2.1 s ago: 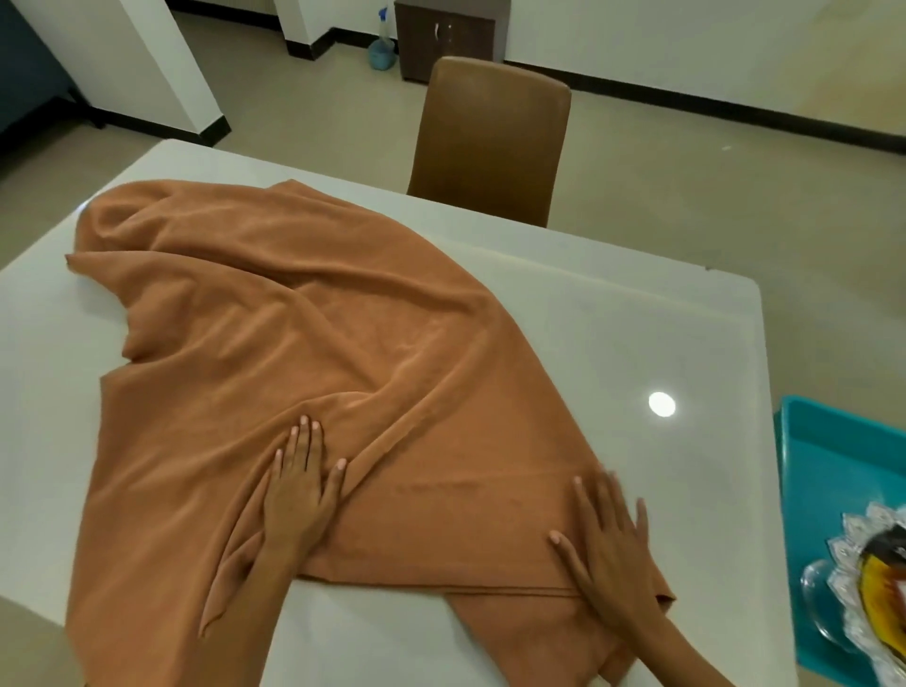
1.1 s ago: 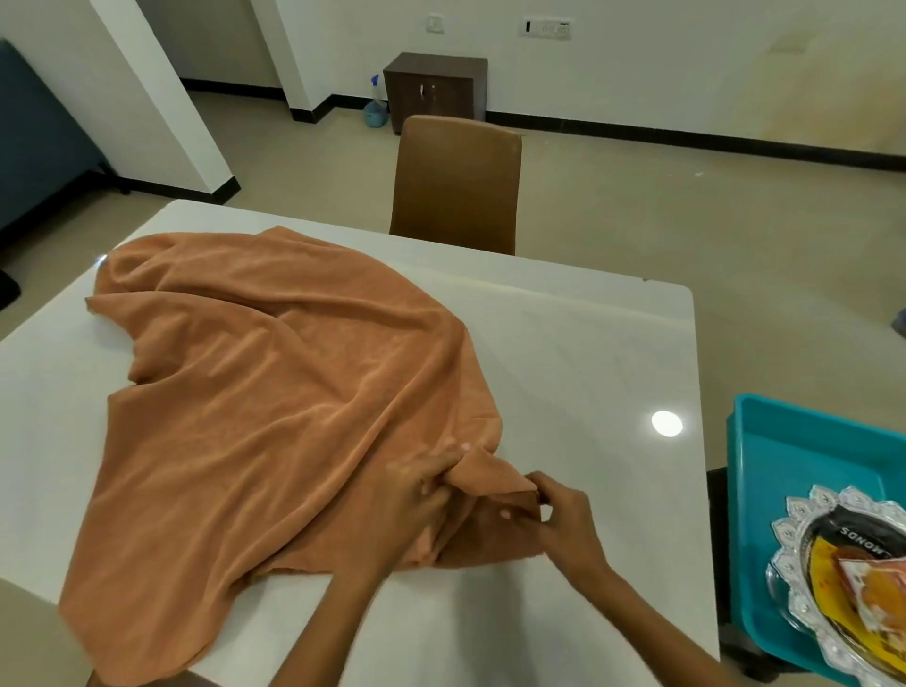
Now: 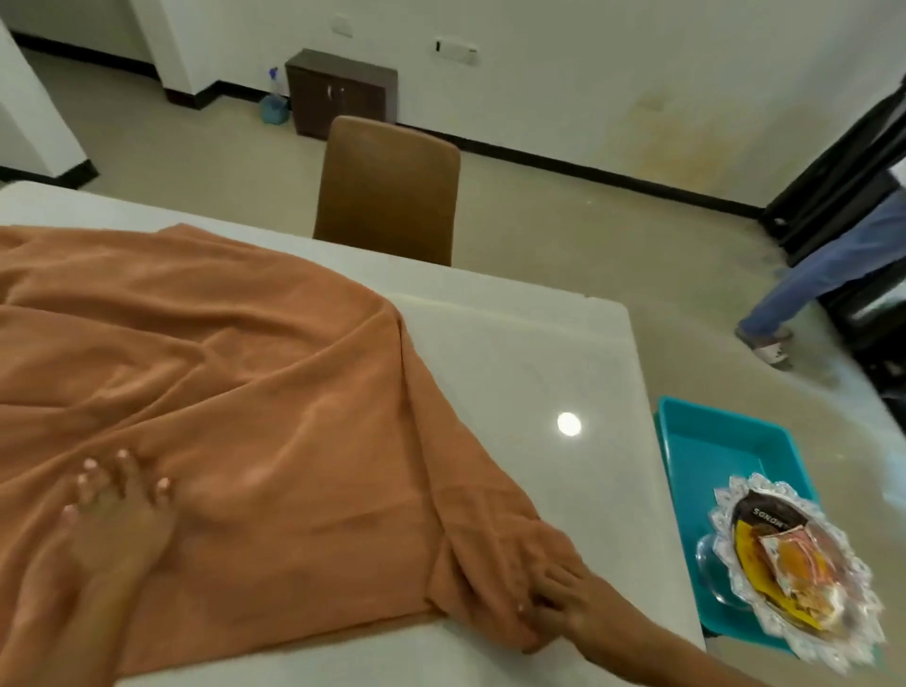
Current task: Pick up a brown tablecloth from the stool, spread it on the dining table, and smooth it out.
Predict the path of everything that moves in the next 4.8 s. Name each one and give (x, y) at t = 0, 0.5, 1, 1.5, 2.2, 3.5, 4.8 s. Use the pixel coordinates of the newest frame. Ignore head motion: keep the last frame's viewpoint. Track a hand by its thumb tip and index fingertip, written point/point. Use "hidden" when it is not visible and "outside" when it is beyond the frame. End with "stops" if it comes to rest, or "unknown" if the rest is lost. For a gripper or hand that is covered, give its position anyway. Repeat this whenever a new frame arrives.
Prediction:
brown tablecloth: (234, 432) (202, 446) (201, 461) (204, 478) (169, 486) (166, 450) (256, 405)
left hand: (178, 474)/(139, 457) (364, 516)/(331, 482) (268, 557)/(240, 516) (396, 551)/(358, 522) (267, 452)/(215, 435) (219, 450)/(168, 452) (279, 360)/(249, 344)
right hand: (522, 589)/(503, 542) (534, 574)/(541, 541) outside/(500, 685) (446, 474)/(454, 456) (326, 385)/(311, 380) (334, 327)/(336, 327) (435, 325)/(451, 317)

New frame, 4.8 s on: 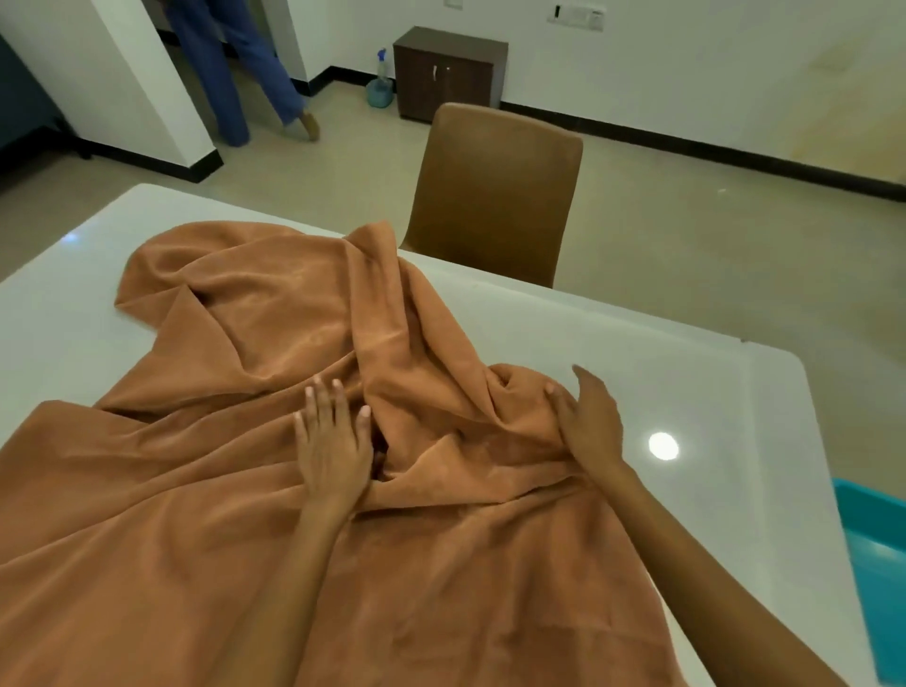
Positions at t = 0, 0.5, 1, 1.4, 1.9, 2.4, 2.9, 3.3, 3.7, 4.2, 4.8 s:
brown tablecloth: (333, 460) (341, 445) (353, 437) (331, 473) (312, 535) (292, 549) (240, 509) (261, 492) (308, 459) (346, 482) (338, 567)
left hand: (361, 408)/(331, 383) (346, 419)/(329, 392) (306, 439)/(290, 409) (351, 449)/(321, 415) (516, 645)/(502, 582) (497, 626)/(475, 561) (340, 457)/(308, 429) (347, 471)/(309, 449) (354, 470)/(318, 451) (509, 609)/(478, 543) outside
right hand: (550, 382)/(569, 368) (568, 349)/(569, 349) (671, 311)/(665, 313) (603, 553)/(610, 524) outside (560, 424)/(594, 396) (417, 505)/(409, 495) (419, 430)/(434, 408) (575, 327)/(574, 337) (593, 645)/(616, 580) outside

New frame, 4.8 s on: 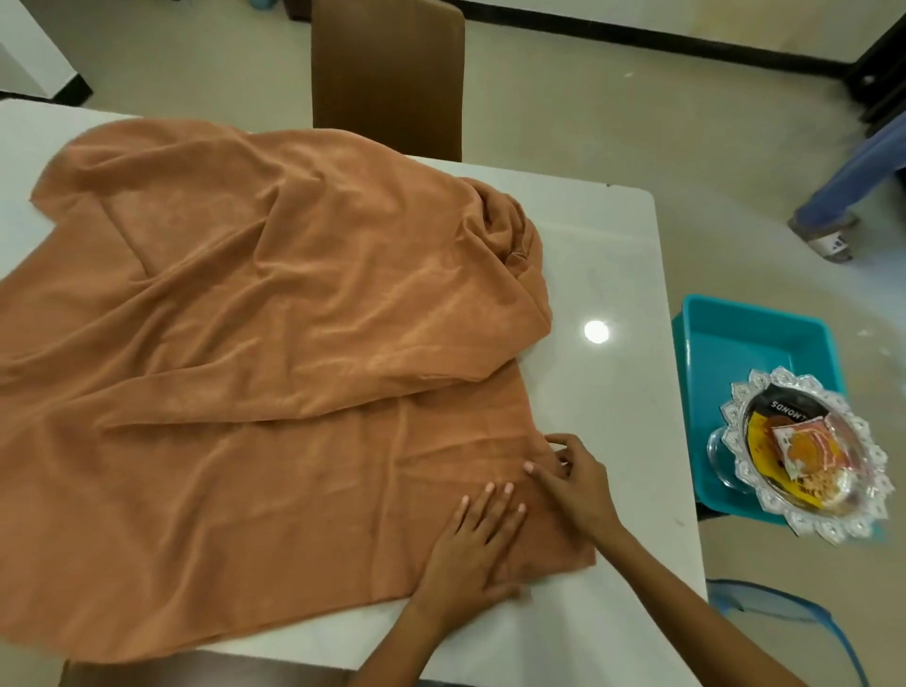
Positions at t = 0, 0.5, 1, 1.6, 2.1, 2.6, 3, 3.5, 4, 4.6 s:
brown tablecloth: (283, 375) (272, 400) (281, 453) (266, 444) (245, 432) (277, 423) (266, 404) (275, 384) (294, 361) (302, 322)
left hand: (530, 584)/(518, 507) (517, 591)/(514, 525) (520, 567)/(521, 521) (512, 601)/(472, 538) (460, 566)/(387, 548) (299, 606)/(234, 594) (325, 541)/(265, 563) (314, 503)/(237, 510) (276, 444)/(214, 428) (186, 383)/(133, 400)
right hand: (525, 462)/(542, 437) (562, 508)/(556, 470) (568, 548)/(555, 512) (548, 427)/(528, 416) (549, 340)/(525, 327) (674, 459)/(655, 453) (419, 416)/(428, 369) (472, 354)/(468, 324) (529, 323)/(527, 302) (373, 340)/(384, 301)

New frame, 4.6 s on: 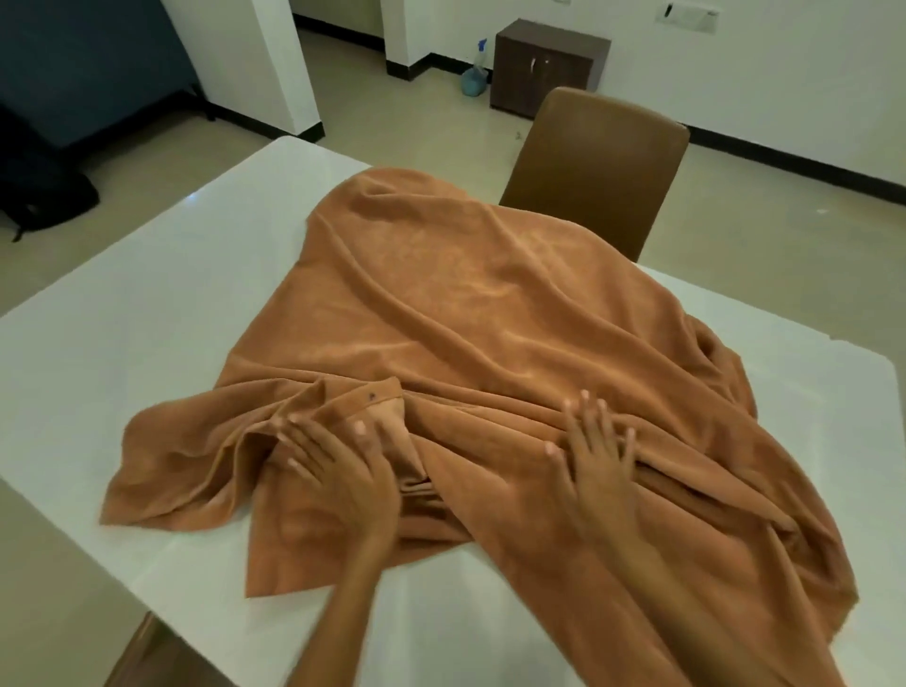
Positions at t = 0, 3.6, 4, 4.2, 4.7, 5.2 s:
brown tablecloth: (481, 397) hidden hidden hidden (483, 419) (491, 487)

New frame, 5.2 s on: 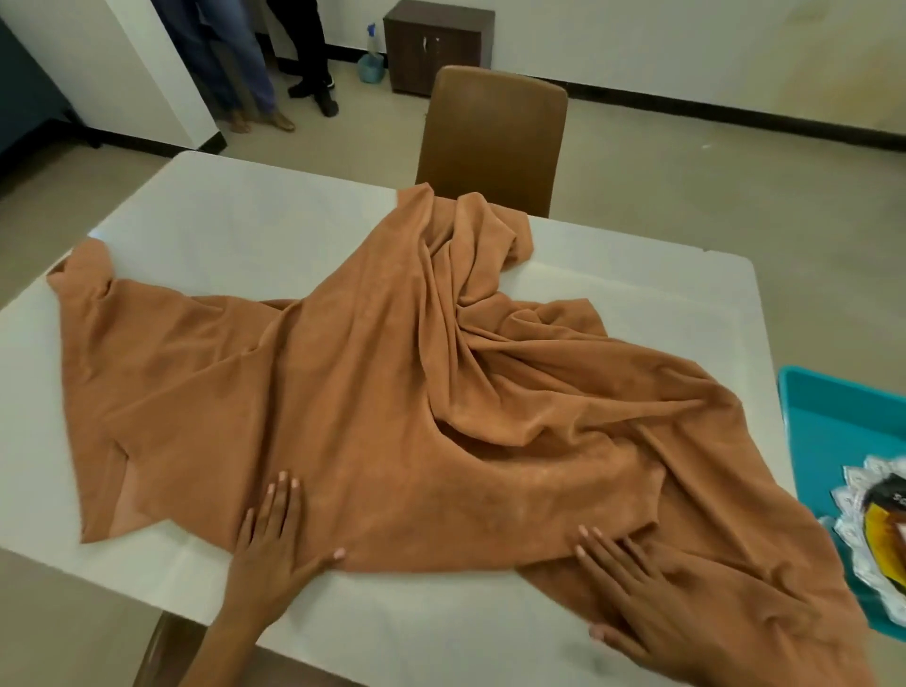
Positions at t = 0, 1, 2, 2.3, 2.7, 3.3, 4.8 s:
brown tablecloth: (446, 425) (432, 435) (458, 340) (471, 340) (466, 331) (499, 343) (498, 351)
left hand: (340, 541)/(294, 483) (425, 515)/(398, 478) (452, 349)/(422, 332) (452, 355)/(422, 335) (499, 324)/(466, 291) (554, 334)/(530, 312) (580, 344)/(567, 317)
right hand: (584, 616)/(575, 536) (532, 395)/(548, 364) (624, 316)/(653, 309) (563, 306)/(589, 285) (535, 333)/(530, 321) (624, 312)/(666, 300) (645, 350)/(655, 356)

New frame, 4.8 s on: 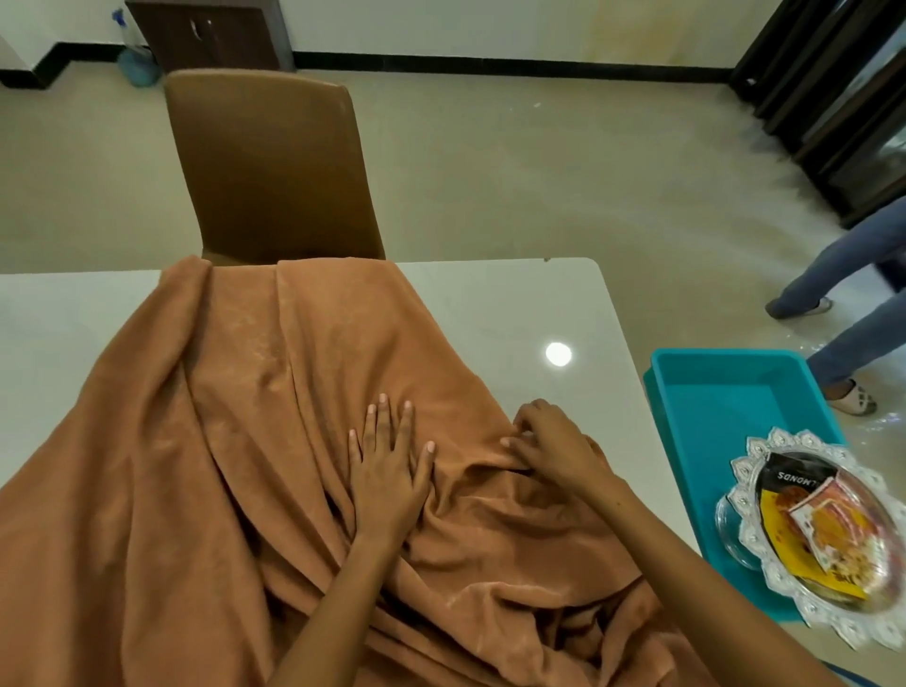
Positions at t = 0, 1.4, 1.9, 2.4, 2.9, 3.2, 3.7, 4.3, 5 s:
brown tablecloth: (311, 503) (358, 434) (385, 422) (382, 525) outside outside outside outside outside
left hand: (426, 443)/(404, 404) (434, 405)/(415, 379) (471, 374)/(454, 348) (401, 637)/(375, 570) outside outside outside outside outside
right hand: (502, 433)/(516, 435) (545, 314)/(573, 326) (488, 308)/(509, 276) (577, 538)/(586, 483) outside outside outside outside outside

